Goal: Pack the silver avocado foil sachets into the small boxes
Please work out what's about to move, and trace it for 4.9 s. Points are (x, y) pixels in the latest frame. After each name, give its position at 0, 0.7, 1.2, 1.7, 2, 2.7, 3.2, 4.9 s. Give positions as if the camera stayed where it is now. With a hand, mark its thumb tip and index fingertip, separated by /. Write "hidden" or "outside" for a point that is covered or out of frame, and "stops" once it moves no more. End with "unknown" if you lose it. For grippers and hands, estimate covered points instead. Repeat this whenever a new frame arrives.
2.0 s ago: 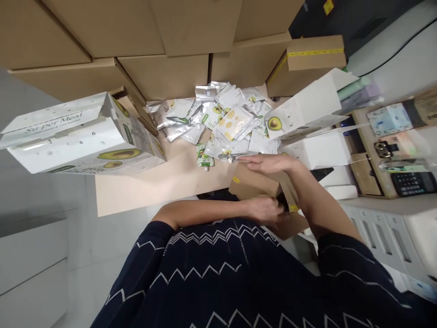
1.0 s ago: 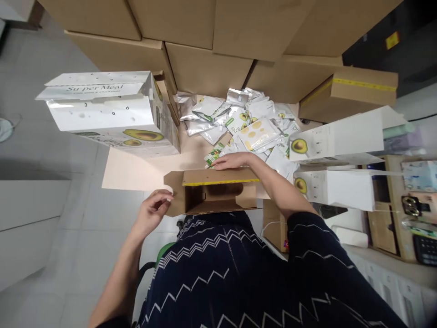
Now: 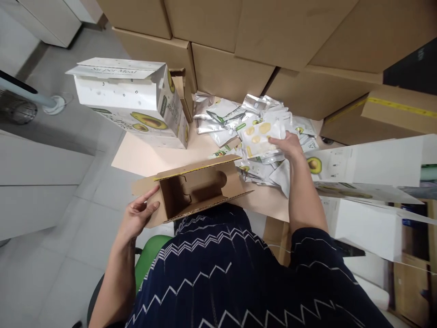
small brown cardboard box: (198, 190) (193, 172) (194, 179) (199, 181) (192, 169) (200, 170) (197, 168) (202, 162)
foil sachet with yellow spots: (263, 138) (205, 171) (193, 192) (201, 192) (195, 194) (183, 197) (186, 198) (201, 191)
left hand: (160, 205)/(155, 187) (178, 199)/(167, 186) (180, 207)/(170, 193) (181, 205)/(190, 196) (175, 198)/(163, 170) (180, 201)/(181, 187) (178, 195)/(183, 196) (192, 195)/(198, 194)
right hand: (266, 136)/(271, 133) (234, 168)/(222, 164) (218, 183)/(201, 186) (218, 187)/(206, 193) unknown

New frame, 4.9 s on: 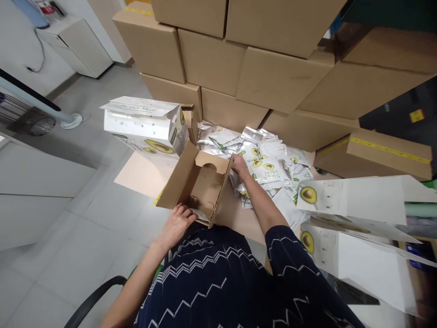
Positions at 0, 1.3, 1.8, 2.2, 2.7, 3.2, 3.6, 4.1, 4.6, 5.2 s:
silver avocado foil sachet: (268, 170) (268, 170) (268, 170) (263, 172) (261, 179) (277, 126) (203, 187) (197, 202) (205, 207) (212, 207)
left hand: (191, 218)/(196, 217) (200, 216)/(205, 211) (197, 215)/(202, 207) (197, 215)/(203, 209) (197, 215)/(203, 209) (196, 216)/(203, 209) (198, 216)/(204, 210) (202, 218)/(202, 206) (195, 205)/(204, 204) (204, 206)/(208, 207)

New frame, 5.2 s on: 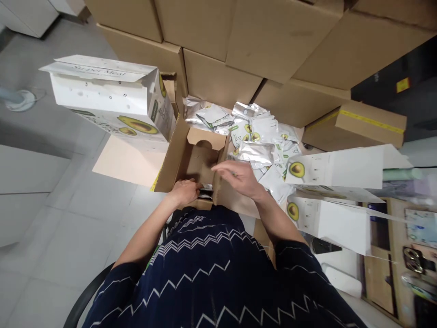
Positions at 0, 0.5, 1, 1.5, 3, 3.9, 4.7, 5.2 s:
silver foil sachet: (256, 153) (256, 156) (271, 112) (184, 172) (198, 187) (201, 187) hidden hidden
silver avocado foil sachet: hidden hidden (261, 156) (261, 156) (261, 156) (261, 160) (193, 166) (195, 182)
left hand: (197, 189)/(201, 189) (197, 190)/(201, 188) (201, 189)/(201, 190) (216, 199)/(203, 190) (190, 188)/(197, 179) (196, 187)/(197, 185) stops
right hand: (219, 169)/(211, 172) (246, 160)/(240, 150) (289, 122)/(284, 118) (206, 166)/(199, 161) (199, 187)/(198, 187) (253, 160)/(257, 152) (205, 166)/(198, 164) (199, 183)/(200, 185)

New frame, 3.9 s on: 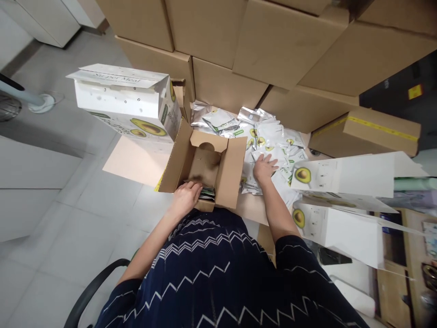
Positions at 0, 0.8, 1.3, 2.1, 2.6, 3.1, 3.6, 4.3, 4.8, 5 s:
silver avocado foil sachet: (266, 164) (198, 168) (199, 184) (204, 183) (204, 183) hidden hidden hidden hidden hidden
silver avocado foil sachet: hidden (269, 161) (269, 161) (272, 160) (280, 136) (198, 169) (199, 174) (205, 176) stops
silver avocado foil sachet: hidden hidden hidden hidden hidden hidden hidden (271, 172) (250, 170) (262, 166)
left hand: (201, 188)/(201, 187) (200, 189)/(202, 188) (199, 187)/(199, 188) (200, 187)/(200, 188) (200, 187)/(202, 186) (200, 187)/(201, 185) (198, 187)/(204, 175) stops
right hand: (258, 165)/(262, 156) (211, 168)/(203, 167) (203, 185)/(205, 187) (259, 161)/(256, 157) (293, 138)/(294, 126) (200, 166)/(197, 164) (204, 180)/(200, 177) (264, 167)/(265, 163) (255, 164)/(251, 160) (284, 157)/(284, 155)

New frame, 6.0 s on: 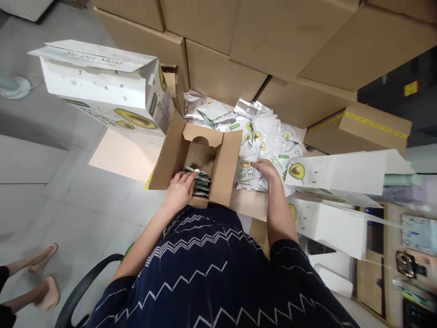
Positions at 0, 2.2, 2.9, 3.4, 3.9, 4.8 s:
silver avocado foil sachet: (250, 169) hidden (198, 168) stops
silver avocado foil sachet: hidden hidden hidden hidden (272, 168) (255, 157)

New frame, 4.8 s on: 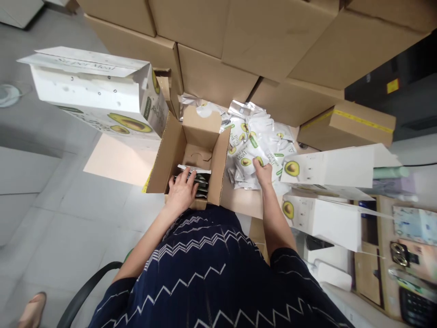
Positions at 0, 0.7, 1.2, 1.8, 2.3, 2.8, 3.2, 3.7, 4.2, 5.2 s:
silver avocado foil sachet: (251, 157) (192, 148) (191, 165) (194, 165) (194, 165) (194, 165) (194, 165) hidden hidden hidden
silver avocado foil sachet: hidden hidden hidden hidden (262, 170) (269, 158) (208, 125) (190, 151) (194, 159) (196, 160)
right hand: (255, 159)/(254, 159) (206, 152)/(199, 151) (208, 172)/(195, 168) (209, 141)/(202, 140) (233, 172)/(242, 163) (279, 162)/(274, 149) (231, 129)/(218, 117) (198, 149)/(190, 145) (193, 160)/(189, 158) (269, 144)/(270, 137)

